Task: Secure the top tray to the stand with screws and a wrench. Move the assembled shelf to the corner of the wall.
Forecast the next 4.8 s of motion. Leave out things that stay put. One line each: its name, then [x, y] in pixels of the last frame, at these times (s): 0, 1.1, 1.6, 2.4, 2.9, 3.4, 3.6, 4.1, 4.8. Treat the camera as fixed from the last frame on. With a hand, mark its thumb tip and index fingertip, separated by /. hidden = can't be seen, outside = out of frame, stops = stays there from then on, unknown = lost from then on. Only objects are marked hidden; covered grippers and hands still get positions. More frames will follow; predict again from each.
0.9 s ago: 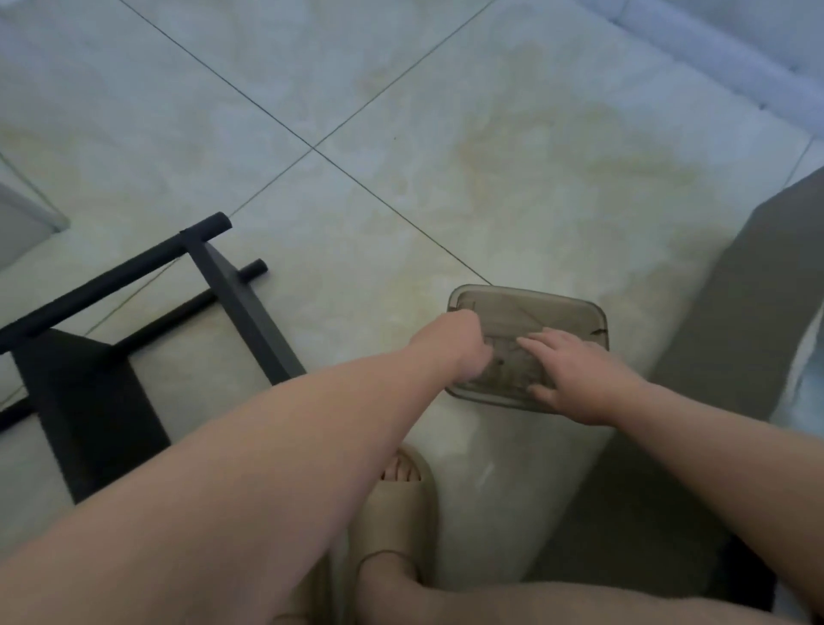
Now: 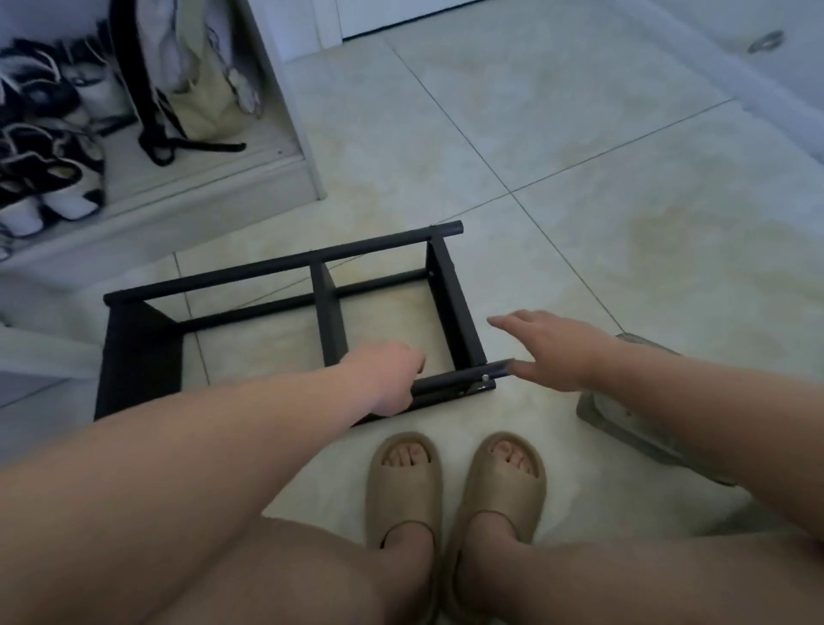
black three-tier shelf: [327, 329] [316, 307] [410, 143] [432, 121] [426, 128] [436, 109] stops
left hand: [405, 389]/[416, 367] [413, 273]/[426, 263] [465, 110]/[460, 67] [354, 118]/[338, 85] [339, 182]/[299, 138] [323, 351]/[263, 254] [298, 364]/[248, 298] [246, 352]/[215, 321] unknown
right hand: [503, 359]/[487, 310] [531, 254]/[515, 239] outside outside [376, 108]/outside [440, 353]/[474, 174] [398, 371]/[417, 253] [300, 376]/[319, 312] unknown

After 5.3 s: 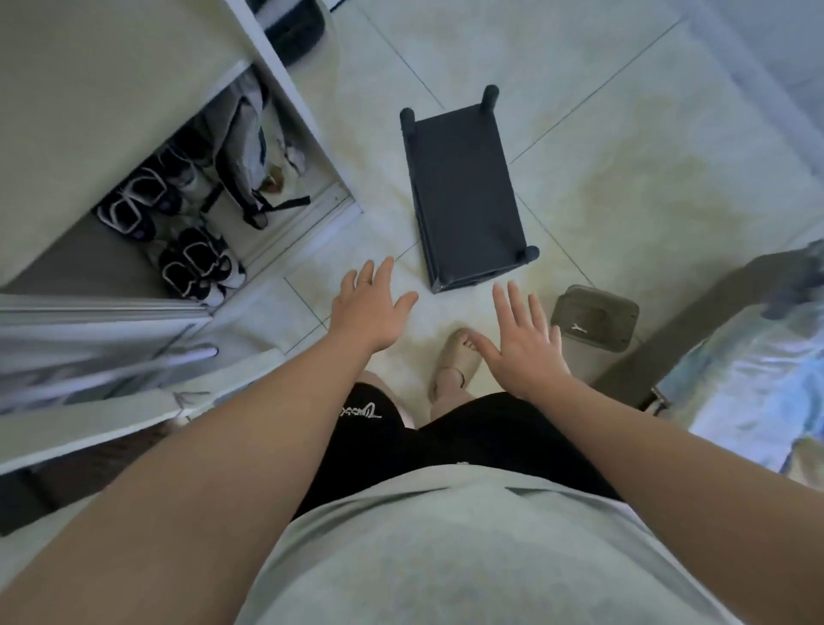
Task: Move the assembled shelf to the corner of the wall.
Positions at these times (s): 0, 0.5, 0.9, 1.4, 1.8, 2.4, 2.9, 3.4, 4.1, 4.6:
black three-tier shelf: [466, 196] [466, 196] [466, 196] [474, 223] [506, 148] outside outside outside outside outside
left hand: [411, 290]/[385, 255] [451, 173]/[452, 141] [447, 125]/[451, 94] [458, 117]/[454, 106] [486, 17]/[472, 13] outside outside outside outside outside
right hand: [473, 331]/[498, 285] [470, 272]/[511, 257] [471, 249]/[500, 273] [495, 226]/[497, 238] [570, 126]/[568, 132] outside outside outside outside outside

